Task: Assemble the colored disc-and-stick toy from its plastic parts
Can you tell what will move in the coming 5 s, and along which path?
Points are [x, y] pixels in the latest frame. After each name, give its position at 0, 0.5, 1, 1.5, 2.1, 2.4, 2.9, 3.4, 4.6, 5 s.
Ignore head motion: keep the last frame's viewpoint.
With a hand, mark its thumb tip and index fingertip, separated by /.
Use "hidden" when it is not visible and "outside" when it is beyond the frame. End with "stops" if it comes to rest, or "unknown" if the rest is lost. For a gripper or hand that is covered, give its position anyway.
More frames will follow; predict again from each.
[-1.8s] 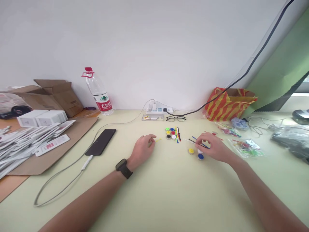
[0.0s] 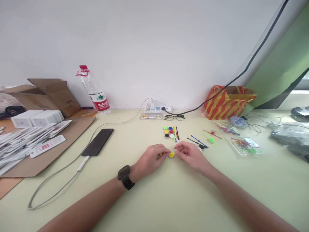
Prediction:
white plastic stick: [186, 141] [186, 141] [186, 141] [186, 141] [186, 141] [186, 141] [196, 136] [190, 148] [198, 148] [197, 148]
left hand: [167, 155]/[173, 156] [164, 153]/[173, 155] [167, 158]/[171, 155] [157, 140]/[162, 141] [154, 139]/[156, 144] [156, 140]/[157, 145] [156, 140]/[157, 145] [156, 141]/[159, 144] [144, 141]/[147, 129] [143, 138]/[146, 128]
right hand: [175, 152]/[175, 151] [174, 150]/[174, 150] [176, 150]/[176, 151] [191, 138]/[185, 146] [197, 141]/[197, 143] [194, 143]/[191, 144] [198, 133]/[197, 133] [195, 142]/[191, 143] [199, 146]/[202, 148] [197, 148]/[201, 150]

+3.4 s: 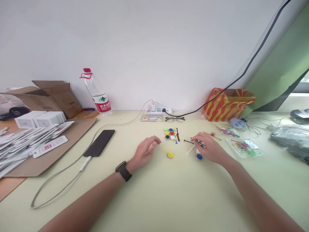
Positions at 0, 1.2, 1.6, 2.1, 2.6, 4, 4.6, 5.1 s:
yellow plastic stick: [170, 154] [170, 154] [170, 154] [170, 154] [170, 154] [161, 146] [158, 144] [156, 142]
yellow plastic disc: [170, 155] [170, 155] [170, 155] [170, 155] [170, 155] [158, 146] [156, 142] [156, 142]
white plastic stick: [191, 150] [199, 149] [198, 149] [193, 147] [191, 148] [179, 154] [178, 151] [172, 155]
white plastic disc: [198, 151] [198, 151] [198, 152] [192, 151] [187, 153] [173, 156] stops
left hand: [157, 142]/[160, 145] [145, 142]/[149, 130] [144, 139]/[147, 129] [145, 139]/[151, 138] [147, 139]/[150, 152] [159, 149]/[163, 148] [167, 156]/[170, 150] [171, 161]/[176, 156]
right hand: [195, 143]/[192, 144] [199, 147]/[203, 149] [198, 149]/[202, 152] [192, 149]/[196, 152] [189, 151]/[192, 153] [180, 158]/[175, 155] [182, 151]/[179, 154] [174, 152]/[173, 150]

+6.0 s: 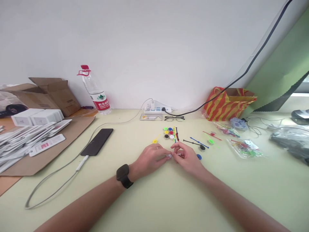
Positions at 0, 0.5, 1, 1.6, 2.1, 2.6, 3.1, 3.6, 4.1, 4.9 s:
blue plastic stick: [199, 142] [199, 142] [199, 142] [199, 142] [199, 142] [199, 142] [194, 140] [196, 139] [197, 145] [178, 162]
blue plastic disc: [199, 157] [199, 157] [199, 157] [199, 157] [199, 157] [199, 157] [199, 157] [199, 157] [199, 157] [174, 158]
left hand: [169, 157]/[172, 157] [169, 164]/[171, 160] [161, 147]/[163, 144] [158, 144]/[161, 143] [152, 136]/[155, 137] [149, 135]/[153, 135] [152, 137]/[152, 136] [152, 138]/[152, 137] [153, 139]/[153, 137] [169, 156]/[169, 150]
right hand: [171, 152]/[172, 151] [174, 154]/[173, 152] [181, 148]/[182, 141] [191, 138]/[188, 142] [200, 140]/[203, 145] [202, 141]/[204, 146] [201, 143]/[200, 144] [201, 140]/[201, 141] [200, 145]/[199, 146] [175, 161]/[175, 158]

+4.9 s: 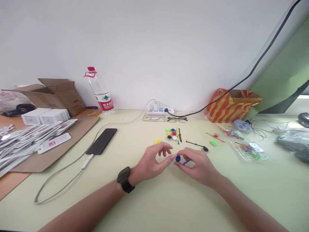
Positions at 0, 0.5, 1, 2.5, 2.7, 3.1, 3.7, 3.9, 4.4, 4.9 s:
blue plastic stick: [186, 162] [187, 145] [180, 149] [175, 165] [174, 165] [185, 163] [183, 155] [182, 155] [172, 149] [170, 146]
blue plastic disc: [178, 159] [168, 149] [173, 151] [172, 156] [171, 156] [175, 155] [173, 150] [173, 151] [167, 145] [166, 143]
left hand: [173, 157]/[173, 150] [171, 150]/[173, 148] [178, 161]/[178, 151] [176, 162]/[176, 158] [175, 161]/[174, 158] [175, 157]/[177, 154] [173, 153]/[174, 150] [172, 152]/[173, 149] [167, 147]/[167, 144] [166, 144]/[165, 142]
right hand: [179, 162]/[178, 159] [188, 150]/[180, 146] [188, 152]/[180, 149] [182, 159]/[177, 155] [182, 157]/[178, 154] [184, 152]/[181, 148] [187, 157]/[186, 141] [187, 155]/[185, 140] [192, 146]/[185, 143] [192, 147]/[185, 146]

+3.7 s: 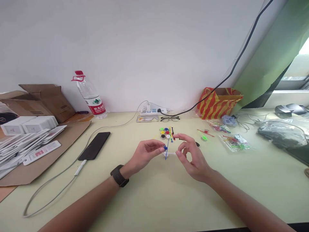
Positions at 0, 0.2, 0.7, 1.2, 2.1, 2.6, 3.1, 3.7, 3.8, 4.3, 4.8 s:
blue plastic stick: [167, 149] [167, 148] [161, 145] [159, 142] [164, 147] [166, 152] [164, 148] [164, 148] [165, 149] [165, 150] [167, 152]
blue plastic disc: [165, 148] [165, 148] [159, 144] [158, 142] [162, 147] [164, 151] [163, 148] [163, 148] [163, 148] [164, 149] [166, 152]
left hand: [165, 150]/[166, 147] [164, 150]/[165, 147] [160, 145]/[159, 143] [158, 143]/[158, 141] [162, 147]/[164, 146] [164, 149]/[165, 150] [163, 148]/[164, 148] [162, 148]/[165, 148] [162, 148]/[165, 148] [163, 149]/[166, 149] [165, 151]/[167, 150]
right hand: [177, 153]/[176, 138] [178, 151]/[175, 138] [182, 142]/[176, 140] [182, 143]/[176, 143] [178, 151]/[178, 134] [181, 160]/[181, 147] [182, 148]/[176, 143] [176, 157]/[173, 154] [176, 158]/[172, 154] [175, 158]/[171, 152] [172, 160]/[168, 153]

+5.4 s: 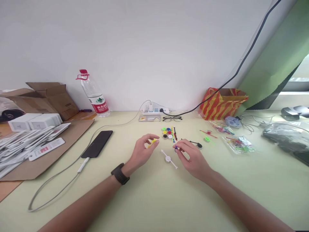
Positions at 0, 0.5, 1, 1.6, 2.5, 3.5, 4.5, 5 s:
yellow plastic stick: [154, 140] [154, 147] [166, 156] [182, 145] [202, 132] stops
yellow plastic disc: [154, 141] [156, 145] [166, 157] [182, 146] [203, 132] stops
white plastic stick: [168, 159] [168, 158] [170, 166] hidden hidden [207, 148] stops
white plastic disc: [168, 159] [168, 159] [168, 165] hidden hidden [208, 147] stops
blue plastic stick: [177, 148] [172, 161] [172, 166] [182, 162] [213, 137] stops
blue plastic disc: [176, 148] [174, 161] [172, 164] [190, 151] [211, 136] stops
black plastic stick: [193, 142] [193, 142] [193, 142] [193, 142] [185, 140] [172, 152] [172, 147] [168, 155]
black plastic disc: [199, 145] [199, 145] [199, 145] [199, 145] hidden [177, 162] [168, 157] [169, 158]
left hand: [160, 141]/[161, 140] [161, 146]/[162, 143] [164, 145]/[168, 145] [162, 146]/[163, 151] [163, 152]/[165, 156] [171, 168]/[178, 160] [167, 158]/[173, 149] [165, 158]/[169, 159]
right hand: [179, 150]/[173, 150] [170, 166]/[164, 155] [168, 169]/[162, 156] [176, 155]/[176, 159] [190, 144]/[187, 141] [178, 157]/[177, 159] [176, 150]/[176, 150] [174, 157]/[172, 160]

